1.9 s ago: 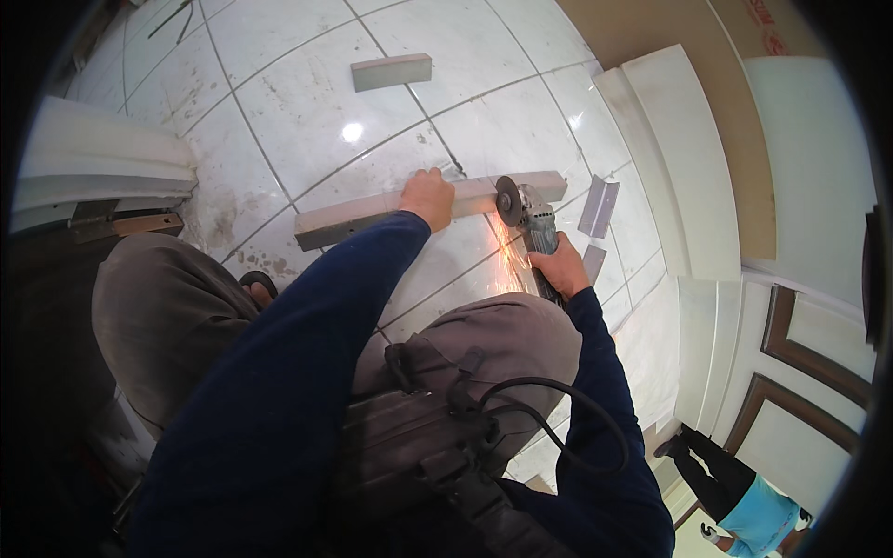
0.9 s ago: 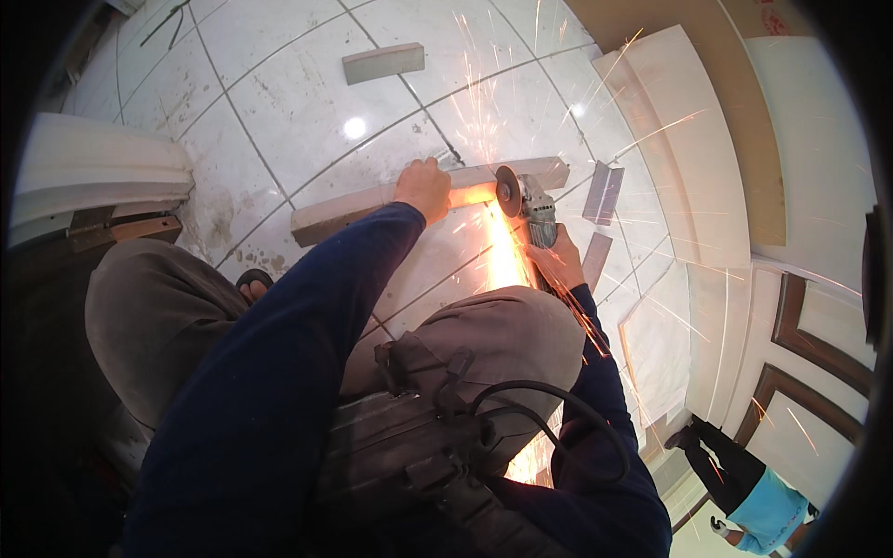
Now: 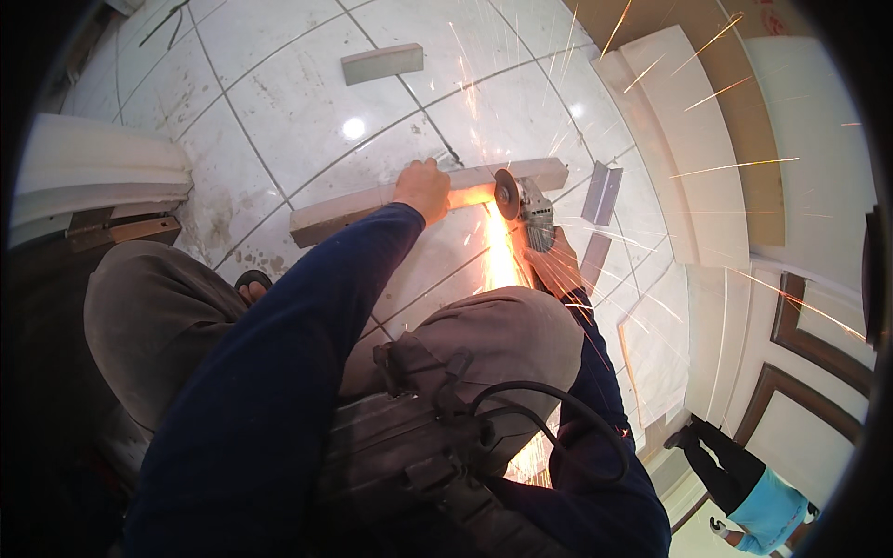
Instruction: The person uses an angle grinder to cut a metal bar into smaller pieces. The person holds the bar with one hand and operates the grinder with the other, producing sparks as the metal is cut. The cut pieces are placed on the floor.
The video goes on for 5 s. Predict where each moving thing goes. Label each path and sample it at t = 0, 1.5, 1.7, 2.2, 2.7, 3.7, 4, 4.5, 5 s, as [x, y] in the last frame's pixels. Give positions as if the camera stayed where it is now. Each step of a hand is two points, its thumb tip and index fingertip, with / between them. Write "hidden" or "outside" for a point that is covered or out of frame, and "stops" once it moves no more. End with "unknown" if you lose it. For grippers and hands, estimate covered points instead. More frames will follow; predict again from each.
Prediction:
angle grinder: [536, 219] [534, 220] [537, 223] [555, 234] [557, 242] [571, 273] stops
long metal angle bar: [433, 194] [432, 196] [429, 196] [432, 194] [430, 194] [437, 195] [431, 196] [428, 165] [413, 128]
short gray metal angle piece: [382, 63] [382, 63] [382, 63] [382, 63] [382, 63] [443, 137] [483, 194] stops
left hand: [443, 204]/[434, 188] [444, 204]/[431, 190] [439, 206]/[431, 184] [422, 207]/[429, 181] [415, 209]/[419, 183] [439, 150]/[453, 135] [427, 223]/[418, 181] [423, 192]/[411, 162] [430, 152]/[402, 114]
right hand: [525, 250]/[548, 236] [524, 252]/[545, 237] [526, 252]/[544, 240] [541, 264]/[562, 251] [541, 270]/[556, 260] [553, 296]/[566, 286] stops

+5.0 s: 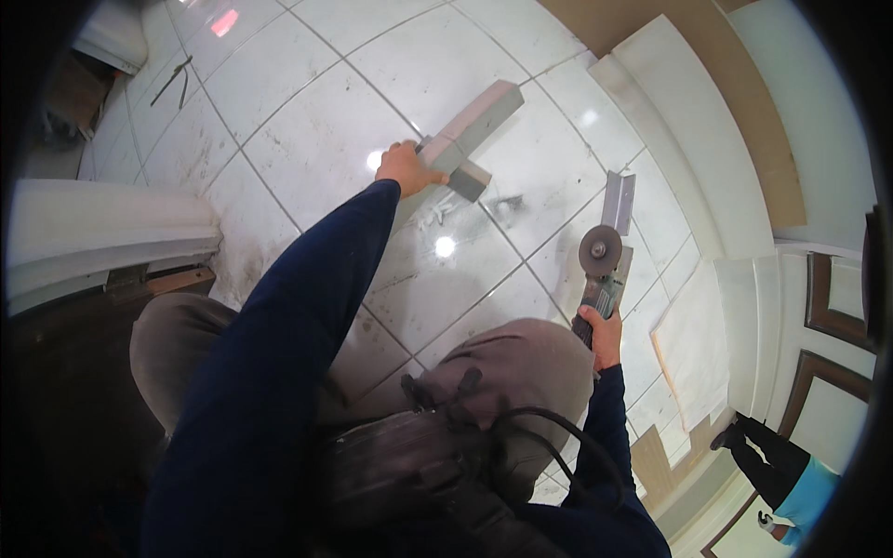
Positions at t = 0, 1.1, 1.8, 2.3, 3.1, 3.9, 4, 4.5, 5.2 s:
angle grinder: [603, 286] [590, 255] [575, 242] [573, 240] [573, 233] stops
long metal angle bar: [428, 165] [465, 214] stops
left hand: [448, 186]/[417, 152] [457, 241]/[447, 209] stops
right hand: [586, 309]/[596, 300] [578, 282]/[601, 259] [566, 268]/[589, 242] stops

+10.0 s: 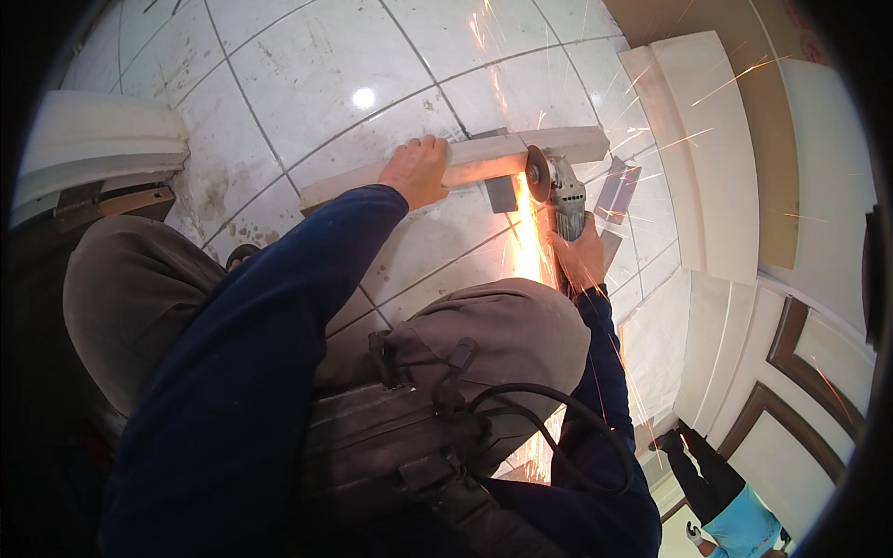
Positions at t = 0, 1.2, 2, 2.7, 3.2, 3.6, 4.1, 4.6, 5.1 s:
angle grinder: [567, 205] [564, 214] [582, 222] [579, 204] [579, 200] stops
right hand: [549, 233]/[574, 217] [549, 242]/[574, 228] [563, 248]/[590, 228] [561, 235]/[589, 216] [561, 232]/[587, 213] stops

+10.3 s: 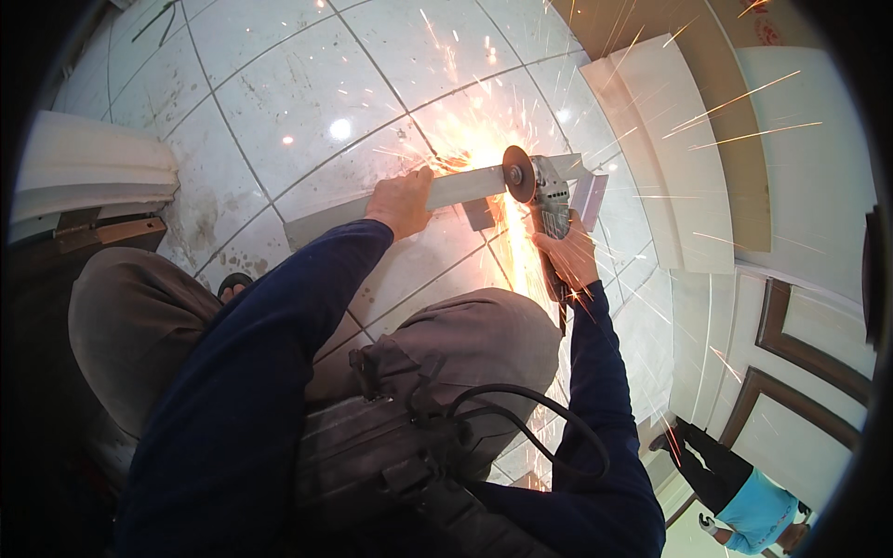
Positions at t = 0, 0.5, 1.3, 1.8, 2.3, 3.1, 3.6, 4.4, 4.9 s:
angle grinder: [551, 208] [552, 207] [552, 210] [551, 207] [552, 207] [551, 202] [545, 204] [578, 287] [571, 305]
long metal angle bar: [435, 191] [435, 191] [436, 191] [436, 191] [436, 190] [436, 188] [415, 195] hidden hidden
left hand: [430, 209]/[423, 184] [430, 207]/[423, 182] [431, 207]/[424, 181] [431, 207]/[423, 183] [432, 205]/[423, 182] [431, 204]/[424, 180] [429, 207]/[421, 181] [494, 131]/[486, 118] [495, 125]/[482, 131]
right hand: [534, 235]/[556, 219] [535, 233]/[558, 216] [535, 236]/[560, 221] [535, 237]/[560, 221] [536, 234]/[561, 217] [536, 229]/[560, 211] [533, 233]/[557, 216] [564, 298]/[569, 295] [558, 315]/[563, 308]

